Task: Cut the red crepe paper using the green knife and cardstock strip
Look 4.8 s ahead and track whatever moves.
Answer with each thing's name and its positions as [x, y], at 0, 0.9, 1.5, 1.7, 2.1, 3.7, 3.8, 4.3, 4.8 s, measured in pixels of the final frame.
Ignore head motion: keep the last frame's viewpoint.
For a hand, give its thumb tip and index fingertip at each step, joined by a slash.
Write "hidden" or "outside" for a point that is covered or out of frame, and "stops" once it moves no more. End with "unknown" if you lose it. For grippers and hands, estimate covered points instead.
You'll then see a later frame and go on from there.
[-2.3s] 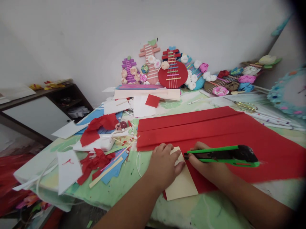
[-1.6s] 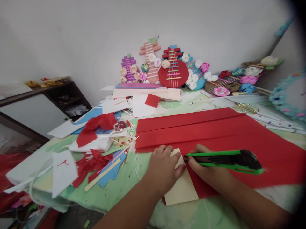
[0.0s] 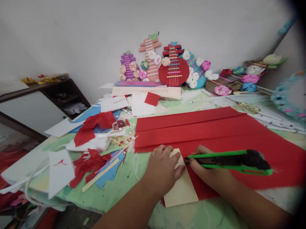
green and black utility knife: [230, 160] [231, 161] [237, 165] [233, 162] [233, 161] hidden [235, 164] stops
right hand: [193, 158]/[200, 163] [193, 160]/[200, 165] [194, 161]/[201, 166] stops

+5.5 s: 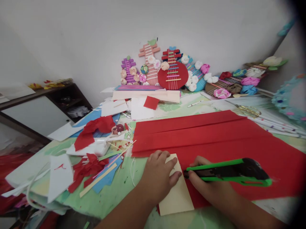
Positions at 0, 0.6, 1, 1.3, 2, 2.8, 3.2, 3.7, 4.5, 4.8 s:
green and black utility knife: [229, 172] [227, 173] [239, 181] [236, 182] [236, 180] [228, 183] [238, 179] [229, 172] [225, 176] [228, 168]
right hand: [192, 169]/[198, 176] [190, 170]/[196, 177] [190, 171]/[196, 178] [191, 174]/[198, 181] [191, 173]/[197, 180] [189, 175]/[197, 184] [193, 172]/[200, 180] [192, 171]/[198, 177] [190, 171]/[196, 178] [194, 170]/[199, 177]

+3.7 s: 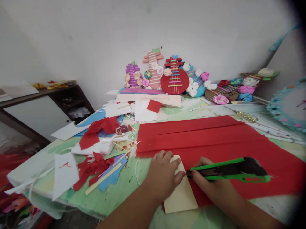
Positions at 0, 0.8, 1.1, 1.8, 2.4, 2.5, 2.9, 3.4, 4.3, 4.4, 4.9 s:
green and black utility knife: [230, 170] [226, 174] [229, 167] [225, 182] [227, 173] [227, 172] [226, 169] [226, 171] [223, 168] [223, 167] [225, 169]
right hand: [195, 170]/[201, 176] [193, 170]/[200, 177] [197, 170]/[203, 176] [191, 175]/[198, 181] [194, 174]/[198, 178] [195, 173]/[198, 178] [195, 173]/[199, 177] [195, 174]/[199, 179] stops

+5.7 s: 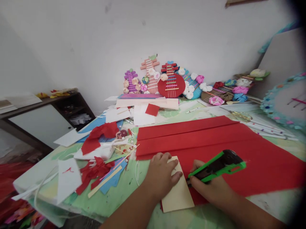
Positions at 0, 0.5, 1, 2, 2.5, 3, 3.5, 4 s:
green and black utility knife: [218, 167] [219, 173] [223, 172] [226, 176] [227, 180] [232, 179] [229, 181] [231, 181]
right hand: [192, 175]/[195, 179] [191, 178]/[193, 181] [197, 179]/[202, 184] [194, 180]/[199, 184] [194, 180]/[197, 185] [197, 183]/[202, 187] [196, 183]/[198, 187] [196, 184]/[200, 189]

